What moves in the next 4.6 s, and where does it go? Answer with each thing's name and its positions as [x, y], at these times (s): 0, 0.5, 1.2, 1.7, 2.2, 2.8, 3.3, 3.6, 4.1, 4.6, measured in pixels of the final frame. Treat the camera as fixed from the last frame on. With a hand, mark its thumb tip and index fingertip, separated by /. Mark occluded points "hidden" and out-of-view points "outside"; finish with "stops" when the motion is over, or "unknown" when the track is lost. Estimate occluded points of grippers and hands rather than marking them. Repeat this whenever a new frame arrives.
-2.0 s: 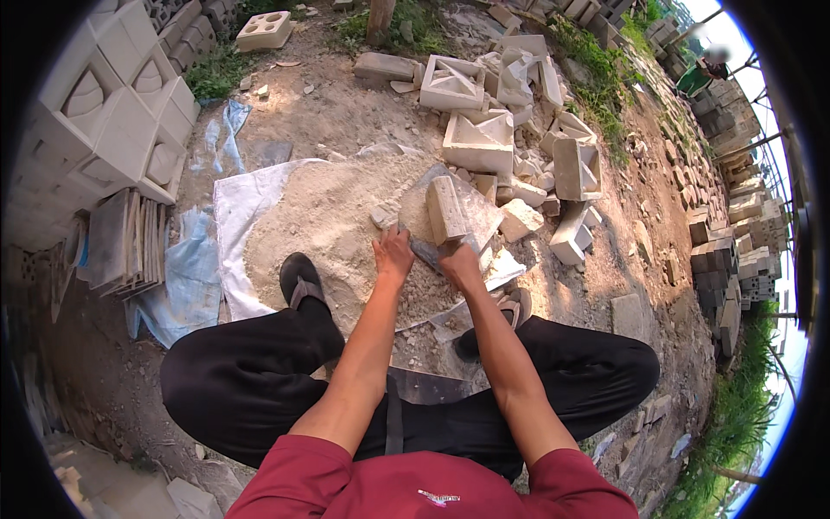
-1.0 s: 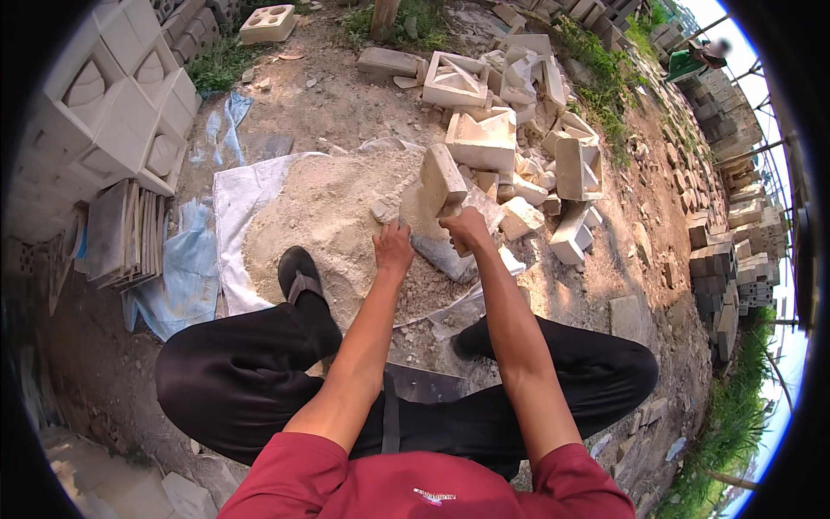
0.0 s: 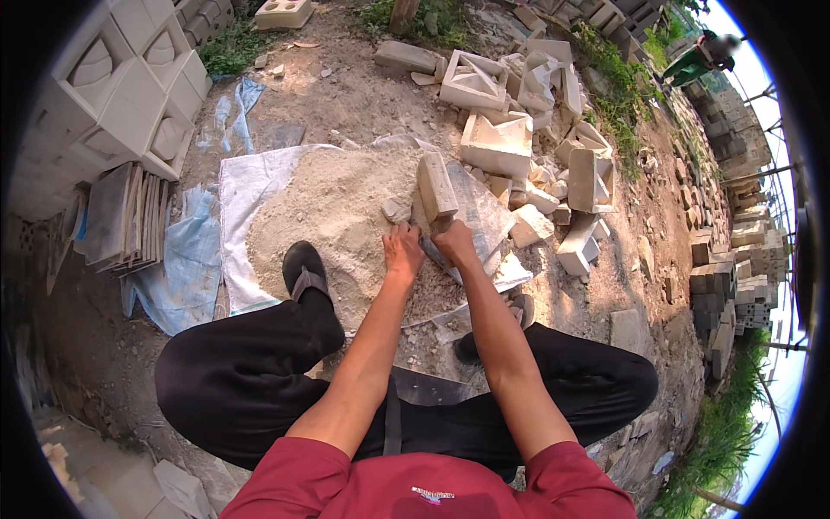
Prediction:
wooden block mallet: [436, 188] [427, 205] [453, 211] [451, 212] [439, 209] [496, 206] [500, 195] [539, 185] [455, 120] [491, 142]
flat gray square plate: [464, 217] [464, 217] [464, 217] [464, 217] [464, 217] [454, 224] [456, 225] [469, 221] [429, 206] [442, 211]
small concrete fragment: hidden hidden hidden hidden hidden hidden hidden [410, 230] [382, 217] [398, 217]
left hand: [411, 241]/[414, 234] [404, 238]/[409, 231] [403, 238]/[405, 230] [406, 237]/[405, 228] [405, 240]/[404, 228] [403, 240]/[404, 227] [399, 240]/[402, 232] [401, 235]/[403, 228] [388, 228]/[385, 215] [397, 226]/[393, 215]
right hand: [432, 226]/[443, 227] [424, 247]/[438, 245] [442, 256]/[454, 255] [446, 253]/[457, 254] [436, 253]/[449, 252] [475, 248]/[483, 250] [478, 233]/[488, 234] [500, 220]/[506, 216] [457, 185]/[476, 169] [476, 202]/[493, 189]

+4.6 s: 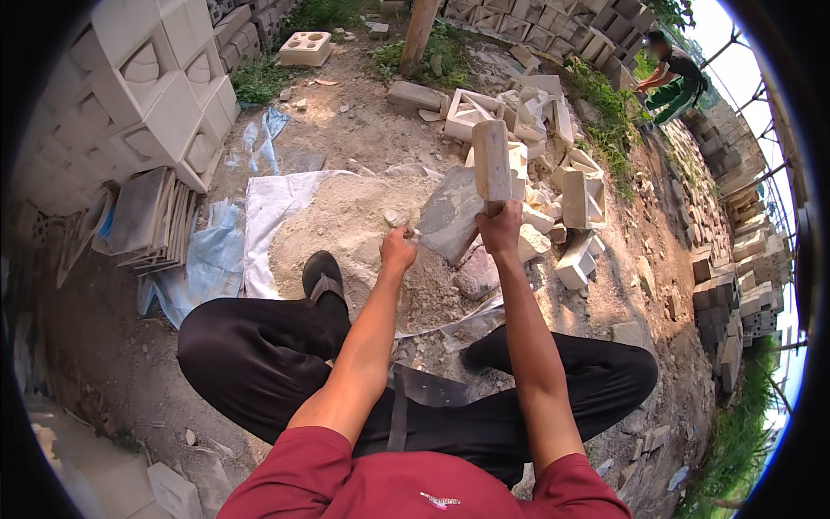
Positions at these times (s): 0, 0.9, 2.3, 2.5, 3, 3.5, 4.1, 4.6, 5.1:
wooden block mallet: [492, 162] [479, 228] [454, 229] [460, 225] [465, 225] [456, 223] [455, 233] [455, 227] [454, 222]
flat gray square plate: [450, 215] [458, 230] [467, 216] stops
small concrete fragment: [411, 234] [425, 249] [432, 239] [427, 240] [436, 242] [434, 243] [435, 242] [428, 232] [421, 236]
left hand: [411, 241]/[407, 232] [427, 254]/[424, 244] [429, 239]/[429, 237] [430, 239]/[426, 237] [436, 245]/[432, 241] [433, 246]/[432, 242] [437, 244]/[432, 239] [427, 233]/[421, 230] [423, 236]/[418, 236]
right hand: [481, 215]/[495, 203] [477, 268]/[484, 257] [452, 270]/[464, 265] [456, 266]/[467, 264] [457, 267]/[469, 264] [453, 268]/[464, 262] [455, 272]/[465, 266] [448, 268]/[461, 263] [445, 264]/[457, 260]

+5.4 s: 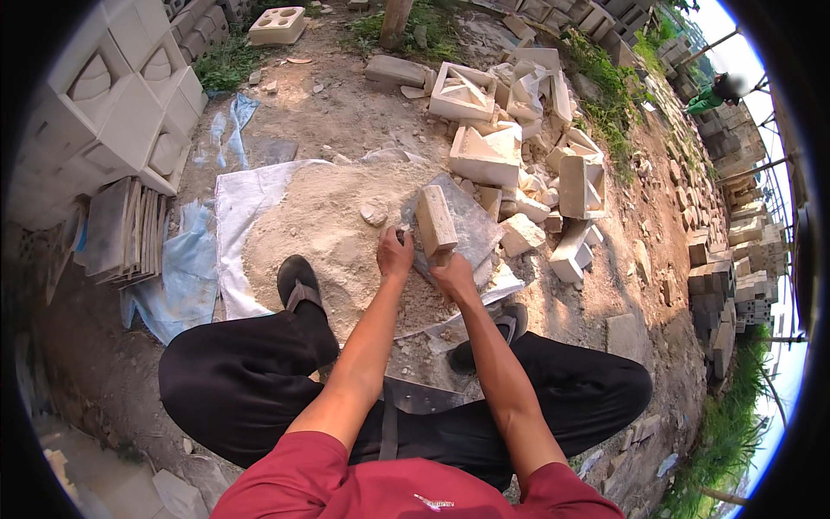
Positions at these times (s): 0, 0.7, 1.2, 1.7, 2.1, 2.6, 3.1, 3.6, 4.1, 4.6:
wooden block mallet: [436, 221] [470, 226] [435, 216] [432, 222] [420, 215] [447, 212] [455, 220] [441, 219] [437, 210] [436, 205]
small concrete fragment: [405, 230] [412, 225] [395, 223] [389, 227] [372, 222] [392, 228] [404, 230] [397, 232] stops
left hand: [407, 232]/[400, 232] [417, 227]/[412, 226] [401, 221]/[400, 222] [396, 223]/[393, 224] [381, 218]/[377, 219] [399, 225]/[394, 224] [405, 229]/[399, 228] [405, 231]/[400, 229] [397, 235]/[392, 233] [395, 235]/[389, 233]
right hand: [433, 266]/[448, 258] [454, 266]/[467, 268] [424, 263]/[440, 257] [427, 265]/[441, 259] [419, 263]/[435, 256] [437, 260]/[452, 253] [442, 255]/[456, 256] [442, 260]/[451, 261] [433, 251]/[444, 256] [429, 250]/[437, 254]

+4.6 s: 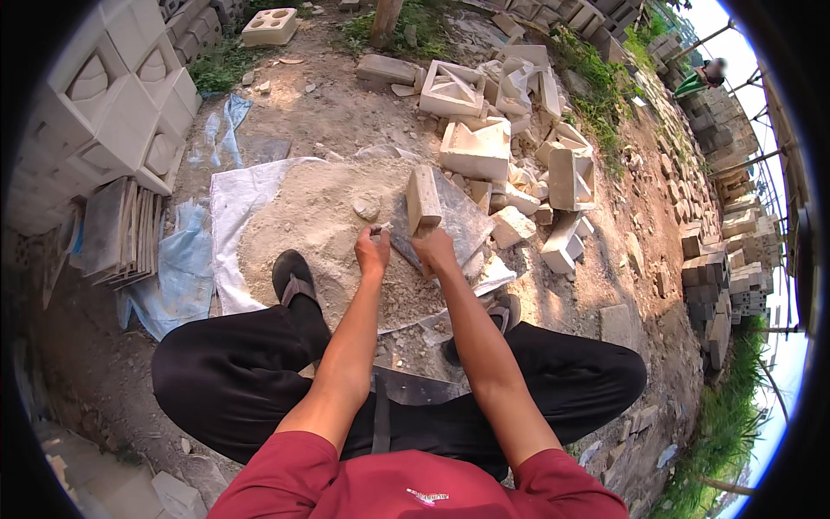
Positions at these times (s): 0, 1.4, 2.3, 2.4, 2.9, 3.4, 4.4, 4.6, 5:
wooden block mallet: [423, 200] [425, 210] [455, 204] [444, 217] [437, 208] [424, 207] [425, 206] [457, 217] [451, 227]
small concrete fragment: [383, 227] [382, 227] [390, 224] [393, 224] [387, 228] [381, 231] [383, 230] [394, 229] [414, 223]
left hand: [383, 230]/[378, 229] [385, 230]/[379, 227] [390, 226]/[384, 223] [394, 221]/[387, 219] [390, 231]/[383, 228] [391, 231]/[384, 229] [387, 233]/[380, 226] [392, 233]/[384, 224] [415, 225]/[410, 220]
right hand: [417, 244]/[425, 247] [425, 249]/[429, 253] [444, 246]/[452, 249] [444, 252]/[452, 254] [427, 248]/[433, 253] [428, 248]/[437, 249] [426, 244]/[435, 248] [443, 257]/[455, 258] [438, 267]/[453, 260]

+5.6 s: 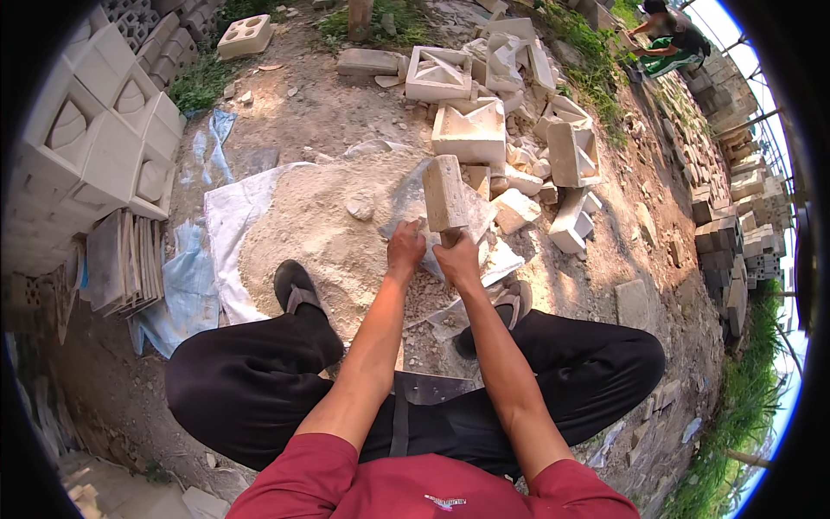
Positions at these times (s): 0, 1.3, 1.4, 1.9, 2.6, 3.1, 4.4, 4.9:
wooden block mallet: [445, 195] [437, 210] [442, 201] [437, 200] [427, 195] [439, 203] [437, 200] [440, 196]
left hand: [421, 232]/[418, 223] [413, 222]/[412, 214] [411, 217]/[409, 210] [403, 208]/[418, 206] [394, 207]/[414, 206] [403, 207]/[417, 206] unknown

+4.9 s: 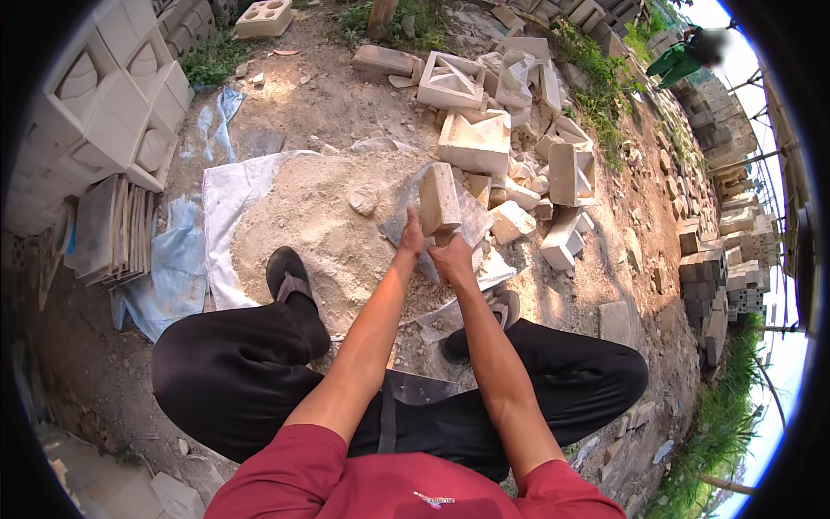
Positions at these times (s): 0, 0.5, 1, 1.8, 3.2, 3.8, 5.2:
left hand: [408, 205]/[430, 206] [411, 203]/[428, 203] [401, 201]/[417, 202] [384, 197]/[398, 197] [405, 207]/[425, 206] [390, 181]/[406, 181] [368, 228]/[360, 210]

